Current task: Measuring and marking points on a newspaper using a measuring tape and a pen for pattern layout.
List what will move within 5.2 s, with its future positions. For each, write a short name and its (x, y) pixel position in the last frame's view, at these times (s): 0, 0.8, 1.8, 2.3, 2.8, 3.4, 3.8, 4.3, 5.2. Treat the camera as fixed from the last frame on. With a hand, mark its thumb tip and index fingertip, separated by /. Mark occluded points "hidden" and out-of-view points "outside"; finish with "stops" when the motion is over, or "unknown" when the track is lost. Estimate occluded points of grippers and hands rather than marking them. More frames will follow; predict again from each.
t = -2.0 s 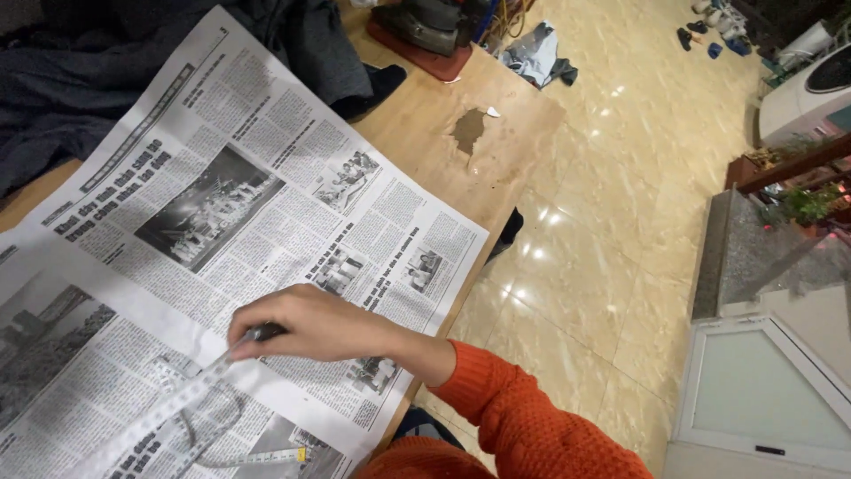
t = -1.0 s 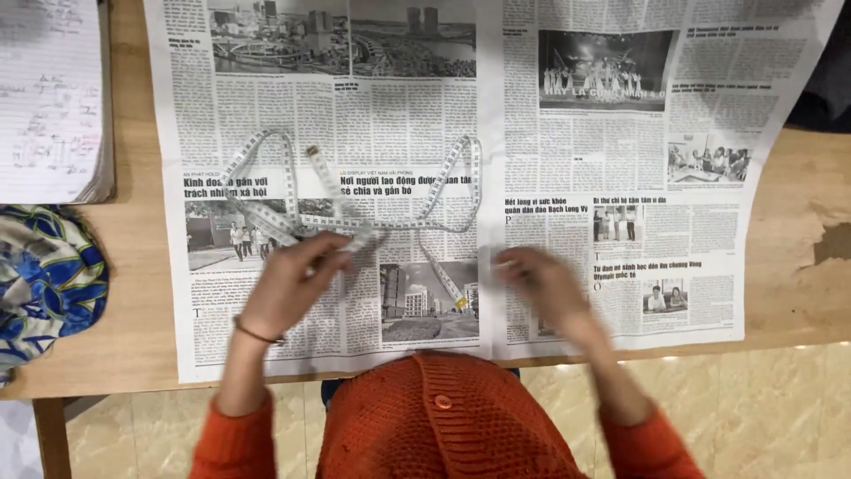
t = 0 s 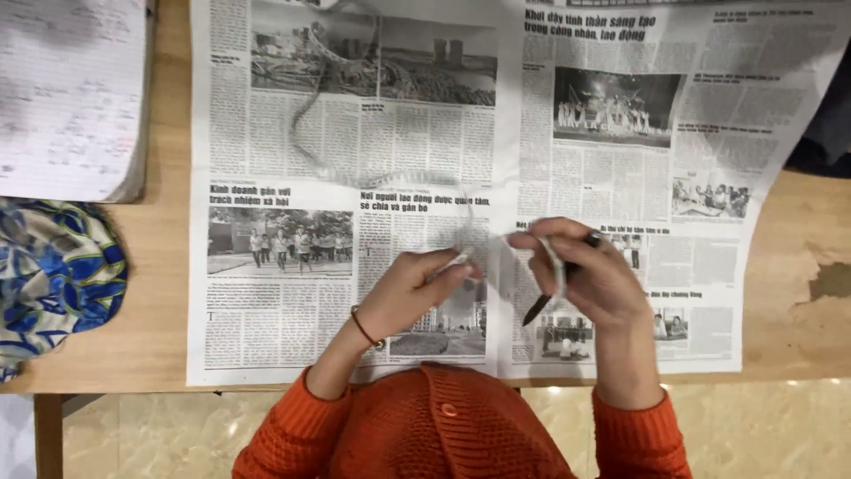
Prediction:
white measuring tape: (379, 180) (387, 262) (398, 289) (397, 296) (403, 299) (401, 301) (385, 298) (346, 297) (360, 297)
black pen: (558, 282) (654, 291) (646, 285) (664, 292) (743, 321) (684, 343) (702, 355) (717, 358) (717, 308)
left hand: (469, 271)/(479, 276) (339, 280)/(338, 272) (336, 297)/(341, 292) (354, 300)/(350, 298) (365, 304)/(359, 297) (359, 301)/(340, 298) (328, 300)/(309, 293) (308, 297)/(286, 295) (224, 301)/(233, 295)
right hand: (553, 244)/(530, 234) (657, 241)/(659, 260) (621, 269)/(631, 269) (640, 276)/(643, 279) (729, 302)/(745, 304) (678, 292)/(691, 287) (703, 296)/(721, 299) (713, 299)/(726, 306) (697, 294)/(703, 301)

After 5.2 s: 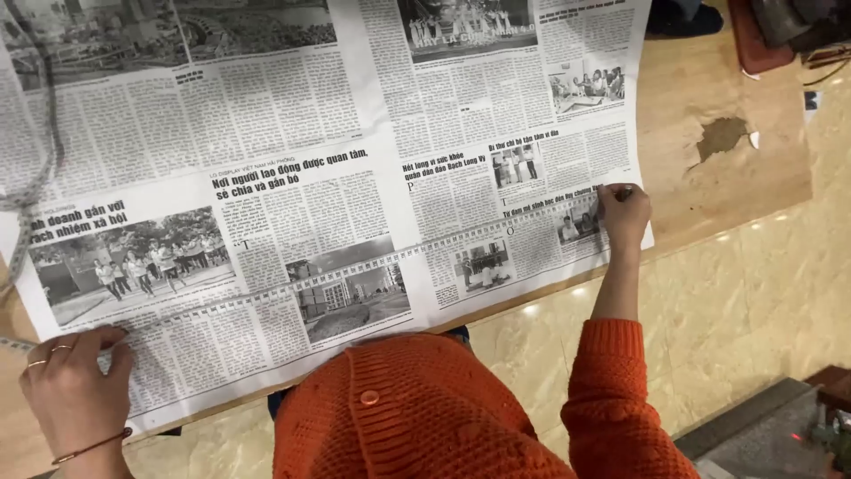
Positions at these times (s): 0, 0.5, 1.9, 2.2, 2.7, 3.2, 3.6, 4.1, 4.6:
black pen: (622, 194) (629, 198) (634, 181) (631, 179) (642, 183) stops
left hand: (111, 348)/(119, 337) (123, 346)/(125, 332) (100, 343)/(70, 354) (26, 367)/outside (34, 358)/(2, 381) (186, 345)/(107, 342) (160, 338)/(75, 344) (160, 339)/(78, 342) (165, 344)/(104, 339)
right hand: (603, 186)/(609, 191) (607, 191)/(612, 194) (612, 173)/(618, 176) (615, 173)/(620, 173) (623, 174)/(629, 177) (625, 175)/(631, 177) (627, 172)/(630, 175) (625, 171)/(631, 176) (630, 165)/(633, 170)

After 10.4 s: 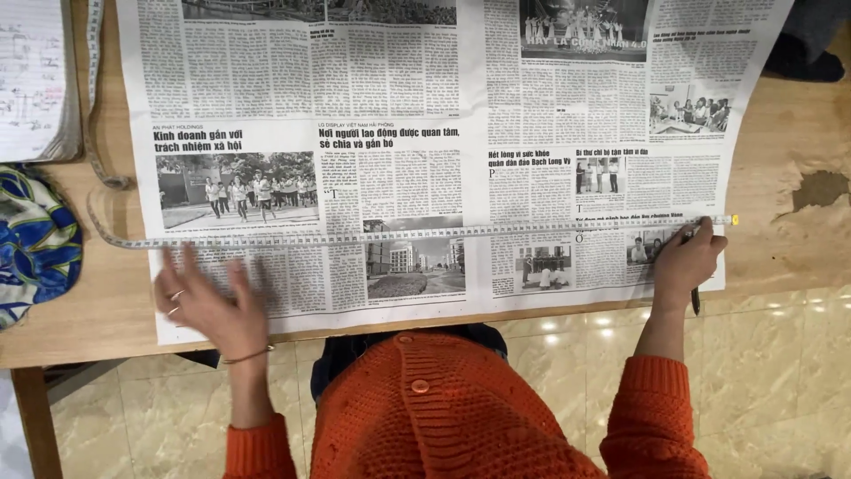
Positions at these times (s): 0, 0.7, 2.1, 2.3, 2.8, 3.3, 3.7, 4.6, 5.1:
white measuring tape: (326, 239) (332, 235) (379, 243) (381, 243) (379, 241) (378, 240) (377, 240) (338, 243) (332, 242)
black pen: (693, 273) (693, 274) (690, 279) (689, 285) (693, 232) (694, 229) (690, 232) (705, 231) (704, 227)
left hand: (235, 258)/(196, 241) (578, 300)/(619, 142) (367, 252)/(353, 250) (366, 251)/(352, 251) (365, 250)/(353, 249) (363, 249)/(351, 247) (363, 249)/(349, 248) (218, 252)/(195, 255) (183, 272)/(164, 262)

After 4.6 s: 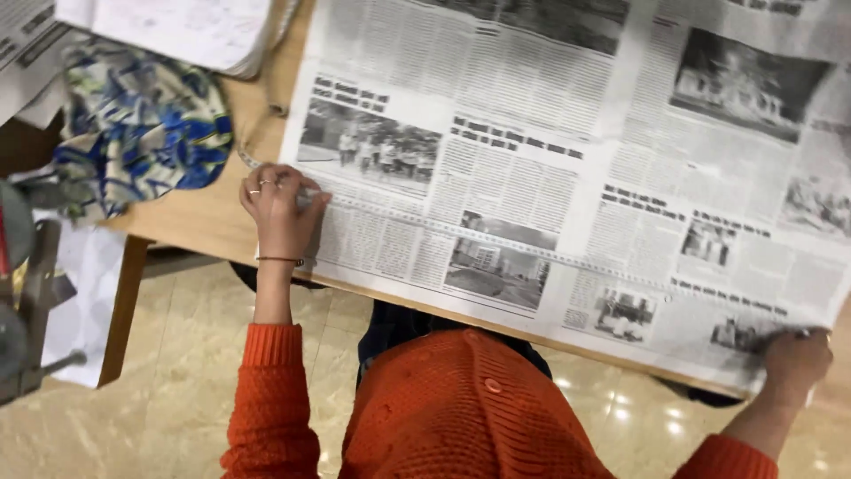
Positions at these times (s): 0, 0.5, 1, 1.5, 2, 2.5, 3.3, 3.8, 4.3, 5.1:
white measuring tape: (425, 224) (421, 220) (419, 223) (420, 222) (402, 226) (469, 226) (597, 252) (593, 249) (591, 249) (574, 244)
black pen: (802, 334) (802, 329) (801, 331) (801, 333) (795, 332) (790, 331) (821, 338) (819, 339) (820, 337) outside
left hand: (331, 195)/(313, 191) (303, 201)/(290, 188) (295, 204)/(287, 191) (296, 206)/(278, 187) (356, 197)/(341, 183) (716, 320)/(749, 311) (762, 340)/(804, 314) (755, 342)/(803, 314) (754, 341)/(801, 312) (780, 345)/(800, 315)
right hand: (799, 340)/(813, 334) (801, 331)/(824, 323) (801, 329)/(823, 324) (797, 329)/(828, 323) (784, 339)/(806, 327) (786, 328)/(833, 320) (823, 330)/outside (821, 329)/outside (818, 329)/outside outside

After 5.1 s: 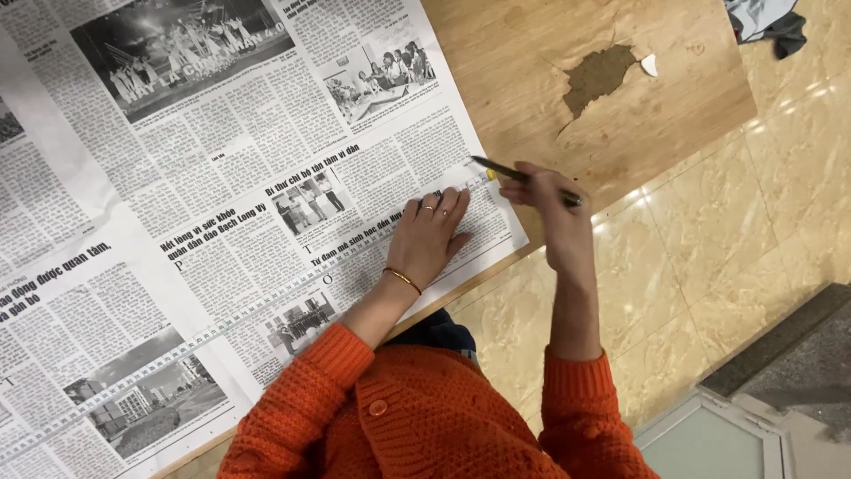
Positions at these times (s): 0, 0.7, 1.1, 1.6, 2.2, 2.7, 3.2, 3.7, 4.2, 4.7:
white measuring tape: (160, 363) (157, 363) (157, 365) (162, 362) (211, 345) (179, 361) (126, 390) (81, 415) (72, 420) (73, 416)
black pen: (525, 180) (522, 184) (526, 191) (519, 193) (508, 193) (511, 207) (518, 202) (504, 200) (406, 249) (402, 250)
left hand: (469, 234)/(464, 194) (470, 234)/(466, 191) (471, 232)/(464, 191) (470, 233)/(463, 192) (470, 236)/(465, 194) (467, 237)/(462, 197) (367, 298)/(352, 263) (361, 293)/(351, 264) stops
right hand: (549, 176)/(522, 167) (497, 176)/(492, 174) (500, 177)/(498, 186) (492, 177)/(494, 186) (479, 182)/(484, 192) (480, 187)/(479, 178) (488, 183)/(482, 180) (463, 181)/(460, 183) (366, 246)/(377, 254) (365, 245)/(375, 256)

